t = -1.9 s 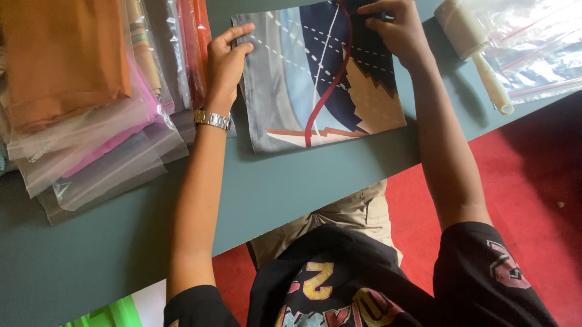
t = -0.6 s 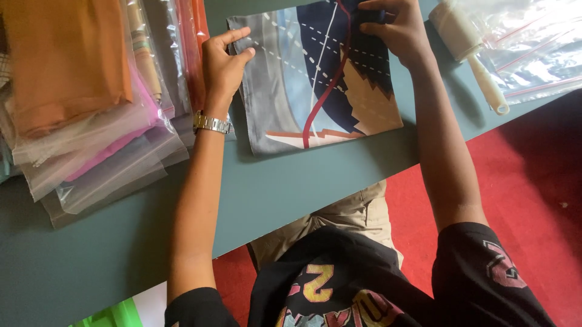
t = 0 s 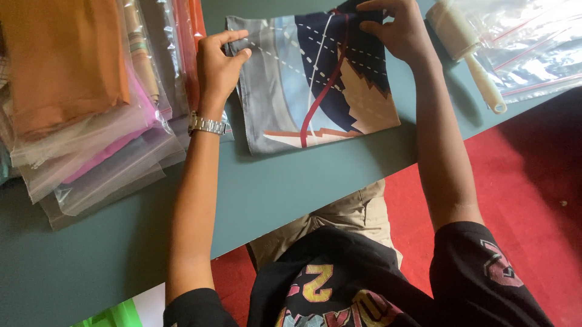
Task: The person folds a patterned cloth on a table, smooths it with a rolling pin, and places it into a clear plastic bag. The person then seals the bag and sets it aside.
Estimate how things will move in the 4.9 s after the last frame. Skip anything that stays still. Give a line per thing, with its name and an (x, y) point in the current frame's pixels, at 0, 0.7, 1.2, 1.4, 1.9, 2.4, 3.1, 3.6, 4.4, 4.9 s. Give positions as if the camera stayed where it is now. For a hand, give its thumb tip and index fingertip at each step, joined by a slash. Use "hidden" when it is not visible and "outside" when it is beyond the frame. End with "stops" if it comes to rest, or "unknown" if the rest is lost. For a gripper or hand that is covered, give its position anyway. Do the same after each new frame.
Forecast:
patterned gray and navy cloth: (314, 77) (311, 77) (315, 80) (315, 80) (318, 79) (320, 81) (313, 80) (305, 85) (308, 57) (310, 62)
clear plastic zip bag: hidden hidden hidden hidden hidden hidden hidden hidden (504, 5) (440, 6)
left hand: (249, 50)/(247, 33) (246, 47)/(241, 30) (243, 45)/(241, 37) (243, 44)/(243, 39) (238, 46)/(233, 31) (239, 40)/(232, 28) (318, 66)/(288, 25) (330, 43)/(302, 6) (344, 31)/outside (346, 40)/outside
right hand: (362, 20)/(360, 8) (365, 21)/(361, 9) (372, 19)/(372, 13) (373, 19)/(376, 16) (373, 14)/outside (366, 18)/(370, 5) (323, 59)/(330, 23) (342, 103)/(345, 54) outside unknown

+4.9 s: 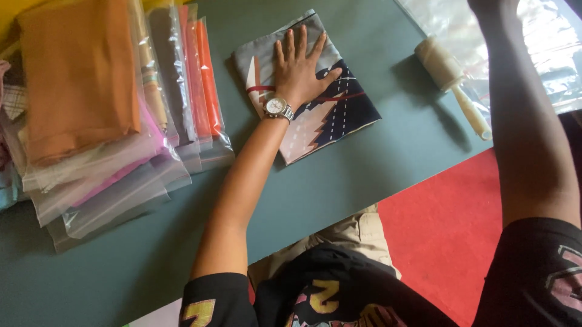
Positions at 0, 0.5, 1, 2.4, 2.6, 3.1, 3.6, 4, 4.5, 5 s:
patterned gray and navy cloth: (306, 87) (297, 120) (297, 118) (297, 118) (296, 116) (299, 118) (299, 120) (330, 138) (338, 138) (341, 137)
clear plastic zip bag: (426, 38) (355, 39) (269, 41) (269, 35) (268, 25) (272, 36) (272, 39) (265, 37) (269, 36) (266, 19)
left hand: (340, 69)/(323, 31) (307, 62)/(278, 26) (249, 41)/(232, 17) (266, 52)/(268, 46) (248, 38)/(251, 38) (257, 47)/(256, 42) (261, 48)/(256, 42) (271, 57)/(278, 55) (283, 77)/(299, 69) (278, 54)/(291, 36)

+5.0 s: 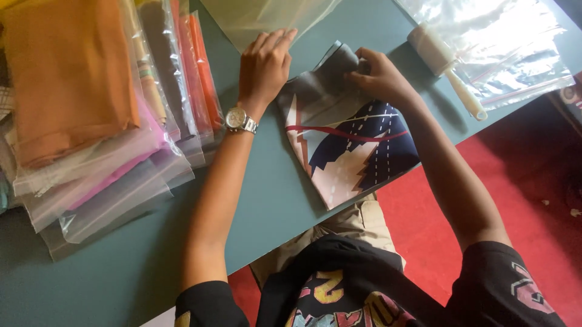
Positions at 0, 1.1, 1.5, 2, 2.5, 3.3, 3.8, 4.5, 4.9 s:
patterned gray and navy cloth: (350, 127) (345, 123) (341, 118) (340, 108) (338, 105) (341, 99) (344, 101) (343, 99) (337, 97)
clear plastic zip bag: (268, 14) (272, 18) (276, 14) (277, 15) (274, 15) (282, 18) (281, 17) (286, 19) (280, 22)
left hand: (281, 48)/(293, 30) (281, 69)/(291, 42) (287, 67)/(293, 35) (265, 64)/(297, 40) (279, 66)/(294, 55) (280, 67)/(297, 40) (276, 59)/(285, 41) (273, 66)/(275, 58) (278, 64)/(276, 50)
right hand: (345, 75)/(353, 71) (334, 64)/(337, 61) (334, 57)/(337, 56) (338, 43)/(345, 31) (338, 39)/(351, 26) (285, 92)/(282, 73) (282, 95)/(278, 66) (279, 90)/(274, 64) (300, 86)/(290, 57)

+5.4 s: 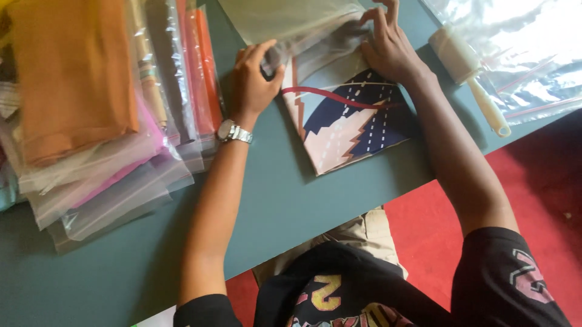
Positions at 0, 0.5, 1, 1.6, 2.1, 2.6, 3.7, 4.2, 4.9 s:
patterned gray and navy cloth: (344, 95) (346, 97) (350, 103) (354, 102) (349, 103) (345, 104) (339, 94) (337, 89) (327, 79)
clear plastic zip bag: (296, 20) (307, 25) (315, 25) (326, 29) (318, 40) (324, 50) (322, 48) (321, 48) (312, 41)
left hand: (279, 64)/(276, 43) (279, 66)/(282, 62) (305, 84)/(296, 63) (305, 87)/(303, 76) (291, 100)/(287, 95) (278, 96)/(283, 87) (274, 93)/(280, 84) (276, 93)/(283, 87) (279, 91)/(295, 78)
right hand: (366, 41)/(361, 23) (359, 43)/(361, 30) (364, 55)/(364, 44) (368, 70)/(377, 59) (368, 118)/(360, 73) (298, 141)/(294, 107) (285, 112)/(278, 78) (301, 114)/(293, 79) (320, 98)/(314, 63)

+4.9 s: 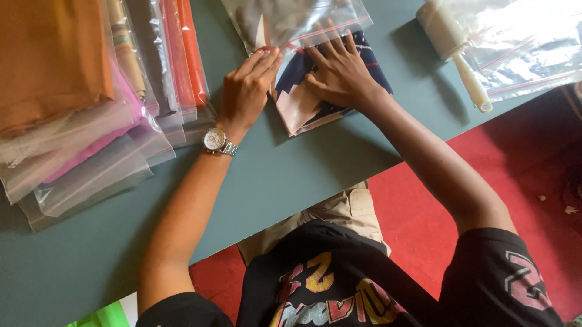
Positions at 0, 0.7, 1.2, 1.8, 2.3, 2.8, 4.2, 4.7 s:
patterned gray and navy cloth: (314, 56) (305, 51) (305, 44) (303, 50) (299, 53) (298, 54) (300, 31) (300, 23)
clear plastic zip bag: (298, 15) (280, 8) (287, 2) (287, 9) (285, 0) outside (288, 1) outside
left hand: (264, 68)/(281, 55) (267, 74)/(269, 55) (289, 116)/(272, 55) (289, 94)/(273, 71) (271, 76)/(273, 65) (266, 70)/(271, 70) (278, 87)/(274, 64) (276, 79)/(272, 59)
right hand: (307, 76)/(301, 40) (348, 85)/(337, 26) (355, 107)/(345, 43) (346, 87)/(335, 47) (335, 92)/(333, 51) (335, 100)/(332, 66) (337, 105)/(332, 47) (356, 78)/(345, 52)

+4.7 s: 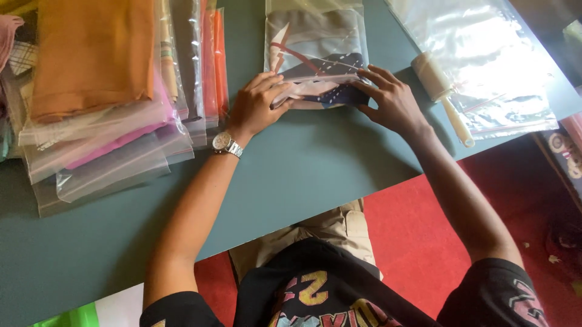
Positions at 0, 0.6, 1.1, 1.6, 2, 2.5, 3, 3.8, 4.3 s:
patterned gray and navy cloth: (316, 58) (310, 52) (314, 50) (319, 49) (313, 46) stops
clear plastic zip bag: (316, 36) (306, 38) (312, 37) (319, 39) (314, 38) (308, 48) (310, 57) stops
left hand: (291, 101)/(289, 85) (288, 104)/(286, 88) (280, 93)/(287, 85) (281, 91)/(289, 85) (271, 87)/(278, 87) (280, 94)/(286, 84) (269, 87)/(280, 86) (295, 100)/(299, 88) (286, 105)/(293, 94)
right hand: (359, 108)/(352, 85) (363, 98)/(349, 74) (361, 93)/(349, 79) (361, 77)/(351, 76) (354, 71)/(349, 76) (351, 86)/(348, 81) (355, 74)/(353, 80) (354, 90)/(350, 78) (350, 92)/(345, 80)

